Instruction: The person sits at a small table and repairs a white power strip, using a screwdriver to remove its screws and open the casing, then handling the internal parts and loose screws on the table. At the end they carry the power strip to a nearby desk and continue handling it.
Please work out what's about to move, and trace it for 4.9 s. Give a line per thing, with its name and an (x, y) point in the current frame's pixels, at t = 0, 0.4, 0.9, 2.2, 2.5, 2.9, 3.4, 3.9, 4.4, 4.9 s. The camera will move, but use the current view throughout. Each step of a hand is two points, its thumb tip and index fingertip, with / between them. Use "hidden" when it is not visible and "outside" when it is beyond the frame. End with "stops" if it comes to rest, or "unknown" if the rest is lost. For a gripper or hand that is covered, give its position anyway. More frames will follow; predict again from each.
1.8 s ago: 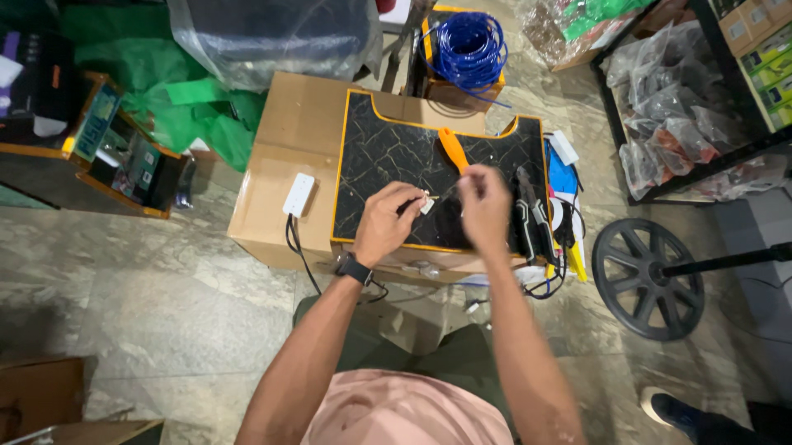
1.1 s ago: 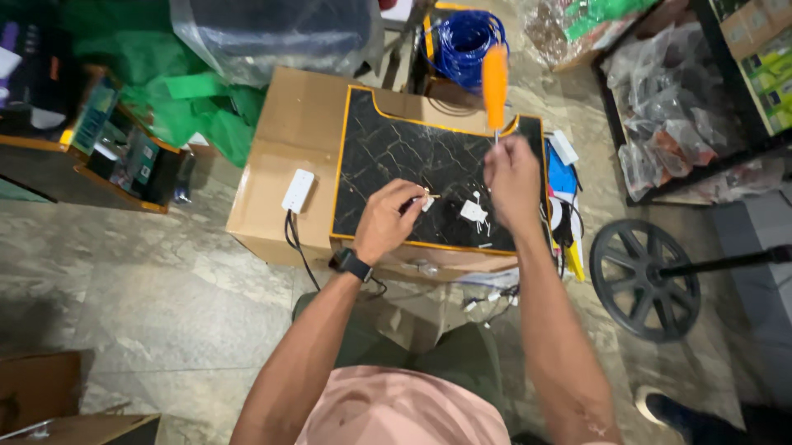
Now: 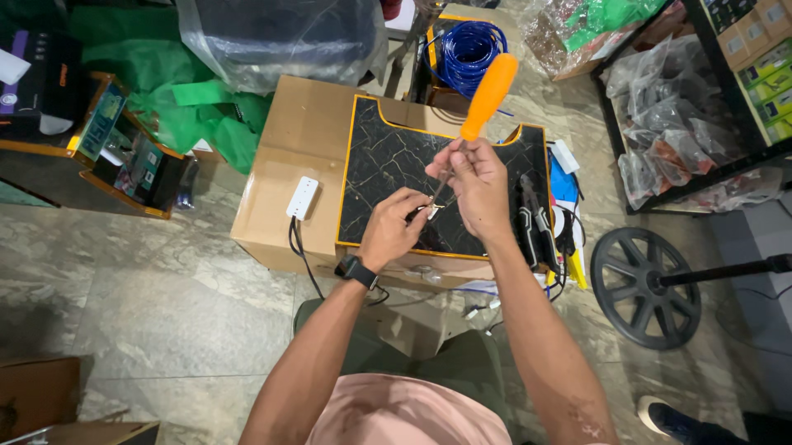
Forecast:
orange-handled screwdriver: (471, 130) (468, 129) (464, 132) (467, 142) (471, 141) (479, 142) (485, 143) (483, 150) (498, 150) (483, 150)
small white plug casing: (432, 211) (431, 212) (430, 211) (426, 198) stops
right hand: (456, 153)/(453, 148) (454, 153)/(449, 146) (452, 155)/(446, 146) (450, 166)/(445, 160) (445, 162)/(454, 163) (449, 171)/(446, 168) (449, 167)/(452, 166) (459, 161)/(467, 134) (494, 156)/(480, 127) (485, 153)/(457, 136)

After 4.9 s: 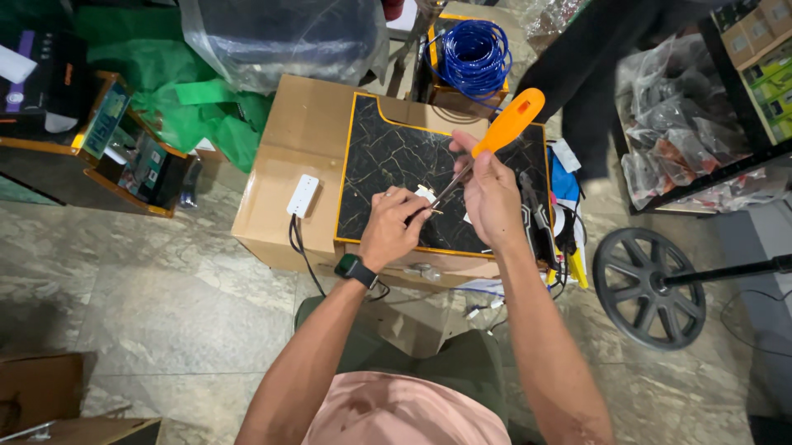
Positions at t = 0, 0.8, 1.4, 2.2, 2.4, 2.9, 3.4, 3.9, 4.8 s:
orange-handled screwdriver: (484, 148) (478, 151) (478, 147) (486, 175) (487, 179) (490, 181) stops
small white plug casing: (426, 194) (425, 195) (425, 196) (425, 199) (425, 199) (425, 199) (425, 199) (425, 197) (421, 210)
left hand: (427, 213)/(428, 206) (428, 217)/(429, 211) (422, 213)/(425, 206) (405, 192)/(407, 185) (406, 193)/(407, 187) (399, 191)/(402, 185) (401, 194)/(404, 186) stops
right hand: (486, 151)/(458, 134) (488, 139)/(529, 87) (473, 133)/(520, 92) (458, 190)/(437, 175) (461, 197)/(441, 180) (445, 197)/(440, 187) (437, 192)/(435, 188) (431, 204)/(440, 200) (434, 202)/(435, 196)

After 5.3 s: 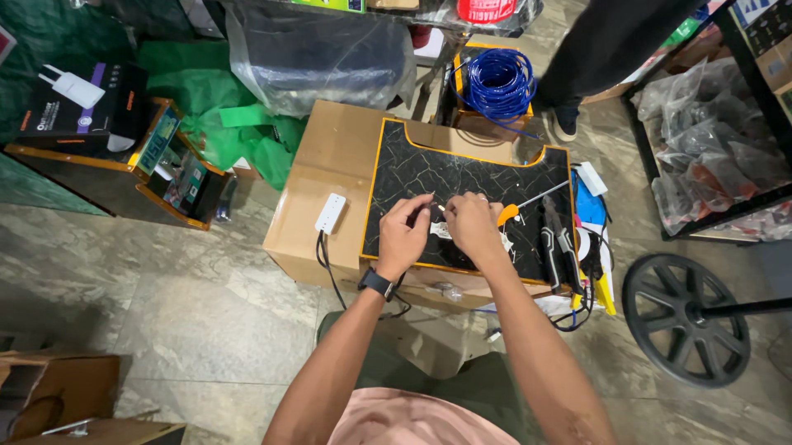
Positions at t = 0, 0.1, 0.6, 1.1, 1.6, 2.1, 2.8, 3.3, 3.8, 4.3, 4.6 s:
left hand: (426, 210)/(429, 195) (425, 210)/(430, 193) (435, 217)/(429, 207) (437, 222)/(437, 215) (448, 229)/(444, 220) (448, 226)/(445, 217) stops
right hand: (446, 214)/(449, 213) (450, 211)/(451, 210) (452, 216)/(451, 214) (452, 218)/(452, 217) (458, 220)/(454, 223) (454, 220)/(452, 222) (469, 216)/(466, 211) (468, 215)/(461, 216) (465, 218)/(460, 218) (462, 220)/(458, 219) (457, 220)/(453, 211)

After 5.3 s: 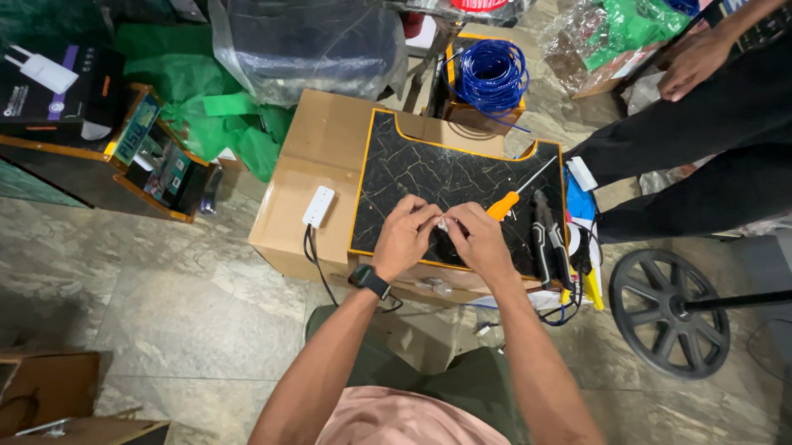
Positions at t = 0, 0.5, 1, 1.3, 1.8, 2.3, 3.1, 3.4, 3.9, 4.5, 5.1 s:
orange-handled screwdriver: (510, 199) (510, 199) (510, 199) (510, 199) (503, 199) (507, 204) (498, 158) (486, 160) stops
right hand: (448, 221)/(449, 216) (448, 223)/(448, 219) (444, 221)/(445, 217) (470, 214)/(462, 201) (505, 211)/(491, 196) (509, 209)/(493, 191) (496, 162)/(501, 142) (485, 165)/(486, 143) (461, 179)/(456, 166) (453, 181)/(460, 176) (459, 183)/(456, 175)

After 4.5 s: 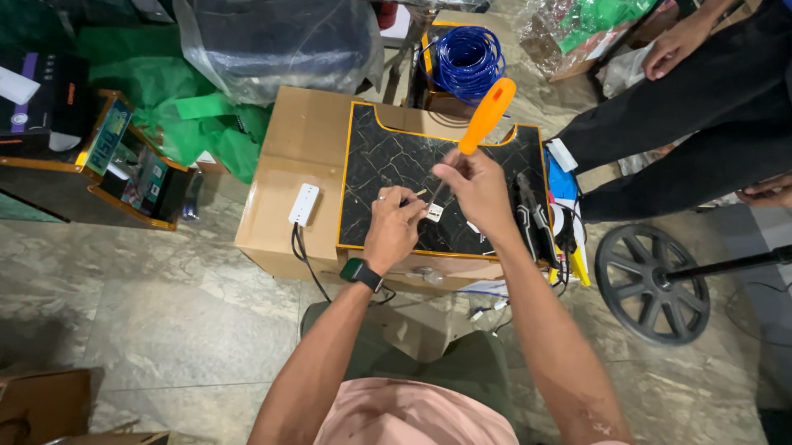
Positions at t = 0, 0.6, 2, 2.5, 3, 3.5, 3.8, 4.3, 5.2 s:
orange-handled screwdriver: (468, 145) (467, 144) (491, 142) (450, 172) stops
left hand: (421, 214)/(425, 207) (420, 215)/(424, 207) (419, 215)/(421, 209) (417, 200)/(415, 192) (413, 202)/(411, 193) (418, 212)/(418, 196) (427, 220)/(431, 210) (428, 223)/(429, 214) (421, 221)/(428, 218)
right hand: (437, 170)/(443, 165) (443, 172)/(439, 164) (444, 169)/(449, 172) (451, 197)/(464, 196) (435, 201)/(434, 188) (442, 205)/(441, 204) (450, 211)/(446, 207) (454, 214)/(446, 209) (455, 211)/(445, 202)

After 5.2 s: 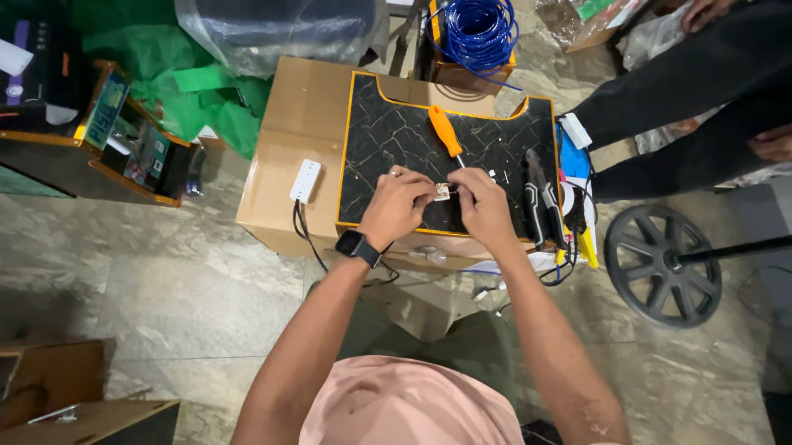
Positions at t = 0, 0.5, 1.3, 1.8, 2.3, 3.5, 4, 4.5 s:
left hand: (425, 199)/(433, 196) (424, 199)/(432, 198) (425, 199)/(432, 197) (425, 200)/(432, 197) (423, 200)/(433, 197) (407, 207)/(428, 192) (422, 204)/(424, 203) (431, 221)/(431, 200)
right hand: (460, 189)/(450, 179) (455, 189)/(446, 185) (458, 191)/(447, 187) (451, 194)/(447, 186) (456, 191)/(449, 190) (449, 191)/(450, 194) (440, 193)/(446, 190) (452, 196)/(448, 191)

